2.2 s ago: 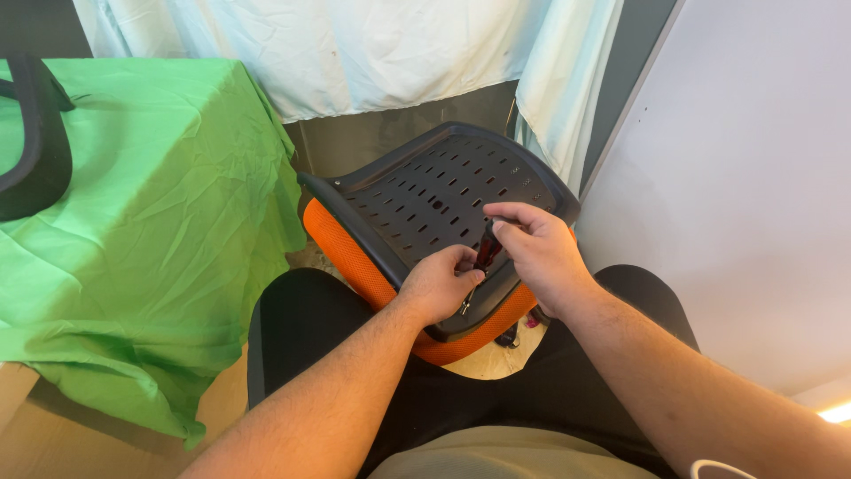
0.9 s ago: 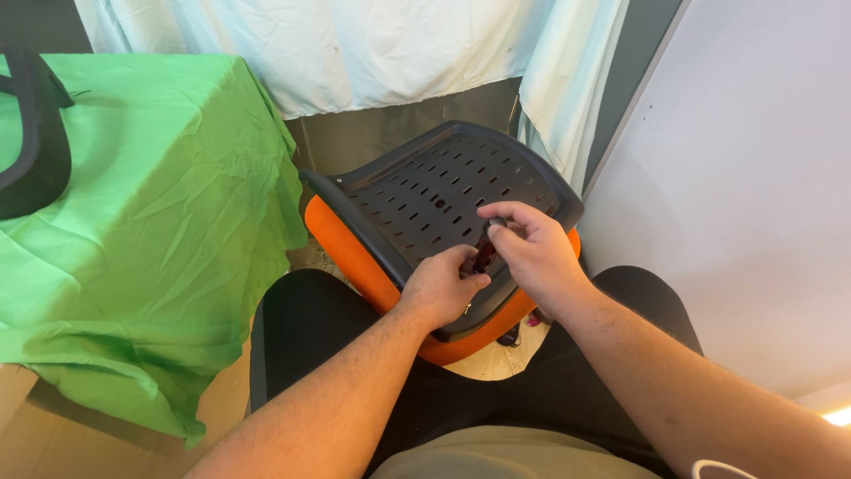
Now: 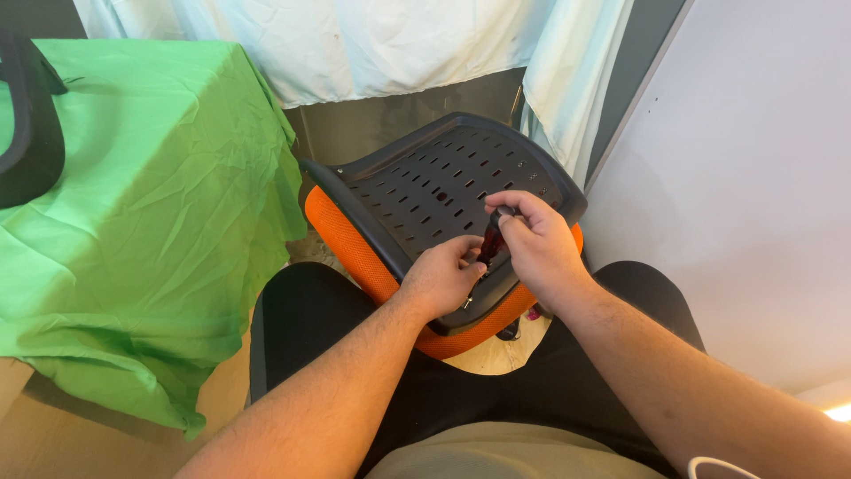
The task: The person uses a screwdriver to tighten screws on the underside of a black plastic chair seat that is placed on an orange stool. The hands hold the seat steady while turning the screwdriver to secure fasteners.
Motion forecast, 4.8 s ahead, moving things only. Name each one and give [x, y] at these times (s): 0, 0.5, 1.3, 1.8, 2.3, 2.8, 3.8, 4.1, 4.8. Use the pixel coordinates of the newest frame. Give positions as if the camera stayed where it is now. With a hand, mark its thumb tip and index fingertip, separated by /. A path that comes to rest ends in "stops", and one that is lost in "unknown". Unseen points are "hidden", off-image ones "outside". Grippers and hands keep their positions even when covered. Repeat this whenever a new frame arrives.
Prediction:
red and black screwdriver: [491, 243] [479, 240] [468, 238] [463, 250] [448, 240] [445, 236] [440, 234] [433, 231] [435, 218]
black perforated plastic chair seat: [444, 197] [444, 197] [453, 194] [454, 194] [454, 194] [454, 194] [454, 194] [454, 194] [462, 194]
orange swivel stool: [437, 251] [437, 251] [437, 251] [437, 251] [437, 251] [437, 251] [437, 251] [437, 251] [459, 246]
left hand: [485, 269]/[483, 244] [486, 274]/[473, 259] [485, 262]/[474, 246] [490, 262]/[470, 249] [480, 246]/[462, 245] [481, 246]/[465, 247] [477, 243]/[460, 237] [472, 235]/[456, 235] [472, 212]/[459, 222]
right hand: [501, 212]/[486, 200] [509, 222]/[489, 197] [472, 297]/[485, 298] [469, 295]/[485, 292] [482, 297]/[484, 293] [481, 291]/[489, 287] [488, 295]/[485, 293] [487, 286]/[487, 281] [475, 298]/[483, 276]

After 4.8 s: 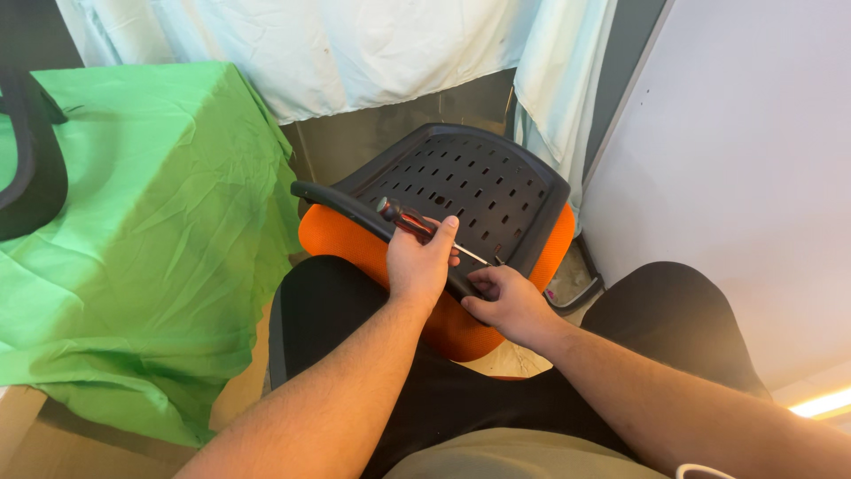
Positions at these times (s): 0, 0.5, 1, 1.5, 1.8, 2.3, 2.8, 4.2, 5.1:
red and black screwdriver: [419, 226] [439, 228] [432, 229] [448, 239] [440, 237] [436, 241] [438, 245] [476, 255] [516, 234]
orange swivel stool: [437, 255] [419, 249] [432, 245] [428, 253] stops
left hand: [455, 218]/[444, 229] [473, 230]/[456, 235] [465, 231]/[444, 236] [479, 244]/[455, 243] [472, 242]/[450, 243] [467, 247]/[445, 248] [467, 250]/[443, 250] [463, 271]/[460, 248] [464, 268]/[496, 246]
right hand: [466, 303]/[473, 281] [489, 286]/[483, 274] [476, 278]/[469, 272] [500, 282]/[488, 271] [494, 271]/[495, 262] [482, 300]/[478, 297] [474, 298]/[487, 302] [469, 273]/[470, 255] [513, 236]/[532, 201]

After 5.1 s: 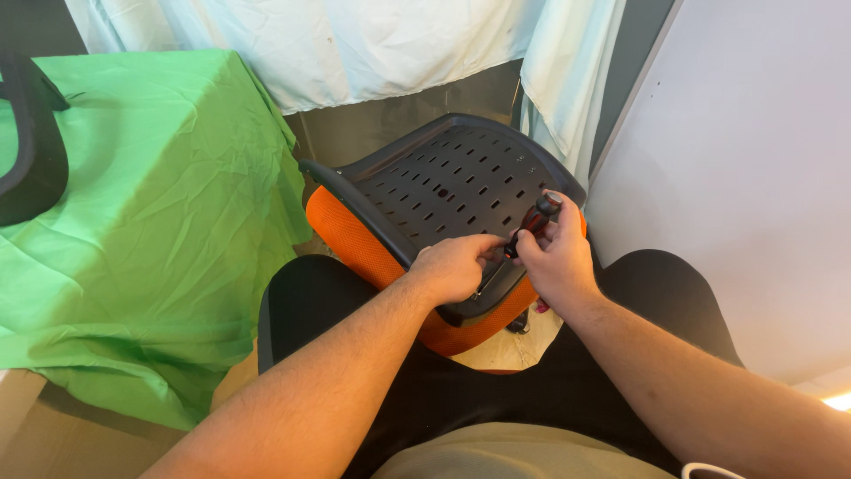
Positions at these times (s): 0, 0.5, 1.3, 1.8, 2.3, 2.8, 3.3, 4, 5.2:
red and black screwdriver: [527, 229] [524, 229] [507, 231] [496, 231] [493, 235] [494, 229] [489, 232] stops
left hand: [473, 262]/[506, 241] [482, 260]/[502, 245] [494, 255]/[490, 245] [496, 251]/[492, 242] [501, 255]/[489, 232] [491, 247]/[489, 234] [495, 248]/[489, 236] stops
right hand: [523, 231]/[544, 196] [519, 233]/[536, 198] [491, 240]/[506, 210] [510, 208]/[498, 187] [506, 202]/[500, 199] [516, 202]/[496, 196] [505, 203]/[495, 193] [506, 206]/[491, 198] [499, 207]/[494, 202]

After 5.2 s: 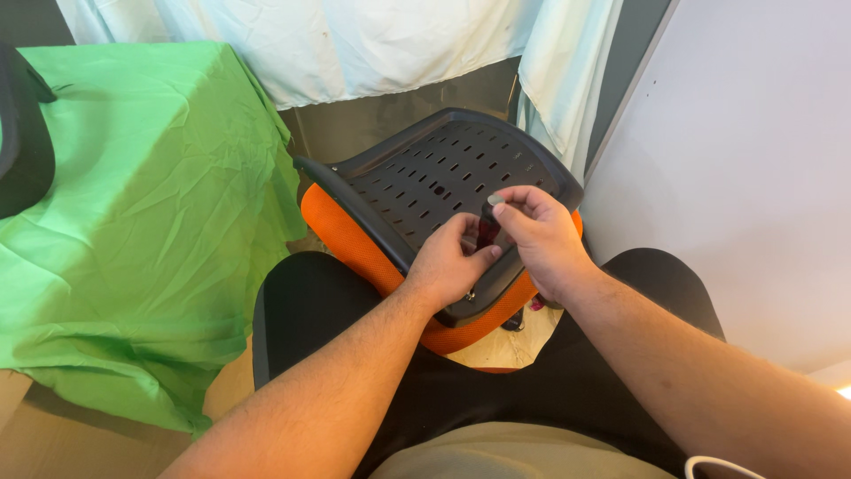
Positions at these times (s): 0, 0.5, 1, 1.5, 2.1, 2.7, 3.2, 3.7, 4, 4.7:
left hand: [497, 252]/[484, 233] [489, 250]/[486, 233] [494, 253]/[490, 239] [495, 258]/[486, 245] [496, 261]/[488, 244] [496, 265]/[488, 250] [494, 264]/[486, 235] [494, 257]/[489, 241] [495, 257]/[494, 240] [482, 253]/[479, 237]
right hand: [500, 205]/[495, 199] [504, 209]/[487, 199] [502, 213]/[492, 195] [496, 213]/[500, 206] [498, 212]/[498, 206] [499, 218]/[501, 214] [503, 219]/[496, 211] [510, 225]/[496, 208] [506, 223]/[492, 207] [490, 224]/[480, 201]

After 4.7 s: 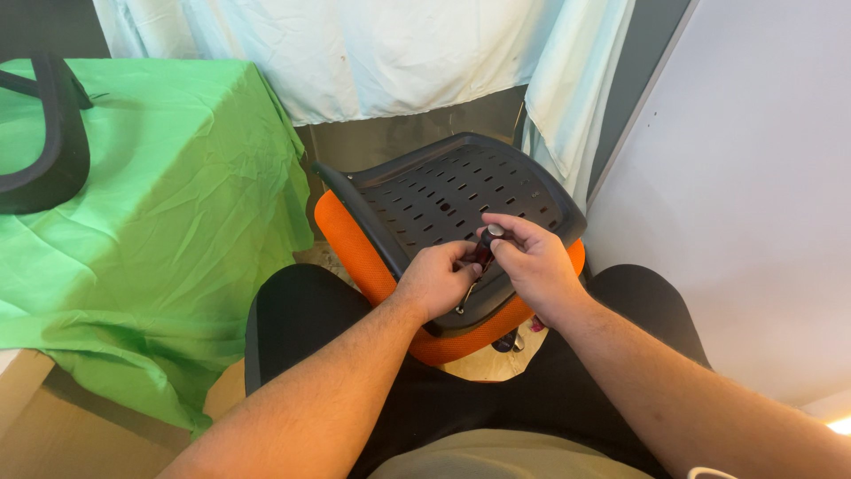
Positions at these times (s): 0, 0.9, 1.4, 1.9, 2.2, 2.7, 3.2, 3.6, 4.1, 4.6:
red and black screwdriver: [481, 253] [493, 256] [486, 256] [487, 251] [487, 253] [482, 253] [468, 241] stops
left hand: [484, 267]/[482, 251] [490, 280]/[482, 266] [499, 278]/[488, 253] [492, 270]/[488, 255] [491, 276]/[482, 260] [492, 275]/[487, 259] [483, 251]/[465, 237] [487, 250]/[465, 232] [490, 254]/[471, 237] [490, 254]/[470, 238]
right hand: [493, 239]/[484, 217] [494, 248]/[487, 225] [495, 241]/[489, 225] [499, 237]/[491, 222] [498, 244]/[492, 229] [498, 233]/[493, 231] [502, 289]/[498, 274] [490, 294]/[490, 268] [478, 287]/[482, 284] [478, 285]/[481, 285]

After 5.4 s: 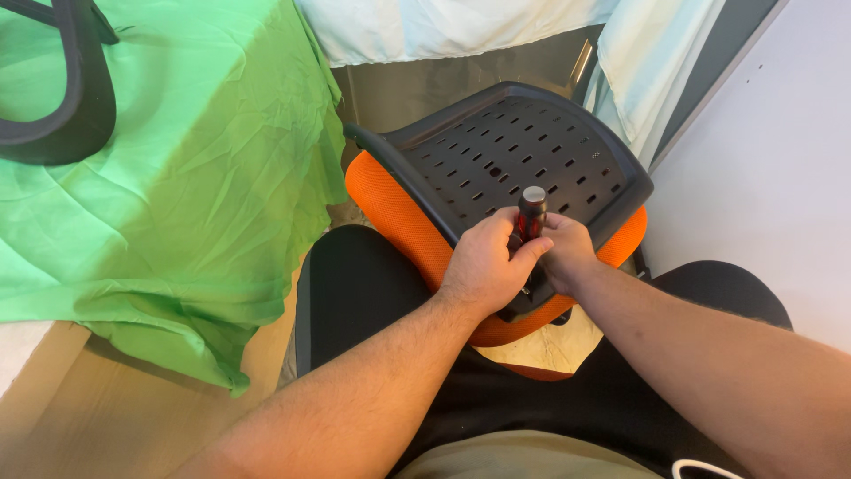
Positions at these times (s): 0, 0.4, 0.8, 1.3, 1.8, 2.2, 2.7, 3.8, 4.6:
red and black screwdriver: [531, 224] [517, 214] [490, 196] [491, 200] [393, 185] [409, 189] [446, 202] [447, 208] [520, 223]
black perforated plastic chair seat: [496, 174] [496, 174] [496, 174] [479, 169] [478, 179] [475, 180] [479, 179] [479, 176] [490, 175]
orange swivel stool: [491, 230] [491, 230] [491, 230] [472, 229] [468, 243] [467, 244] [474, 239] [465, 235] [485, 234]
left hand: [549, 241]/[529, 223] [537, 230]/[526, 224] [512, 206]/[498, 199] [511, 211]/[499, 210] [416, 186]/[406, 181] [430, 193]/[420, 190] [471, 208]/[459, 195] [469, 214]/[455, 212] [507, 240]/[492, 243]
right hand: [519, 223]/[515, 220] [546, 214]/[539, 206] [522, 233]/[504, 235] [511, 262]/[510, 241] [471, 236]/[455, 207] [477, 230]/[461, 207] [518, 234]/[504, 211] [580, 220]/[561, 194] [508, 231]/[513, 212]

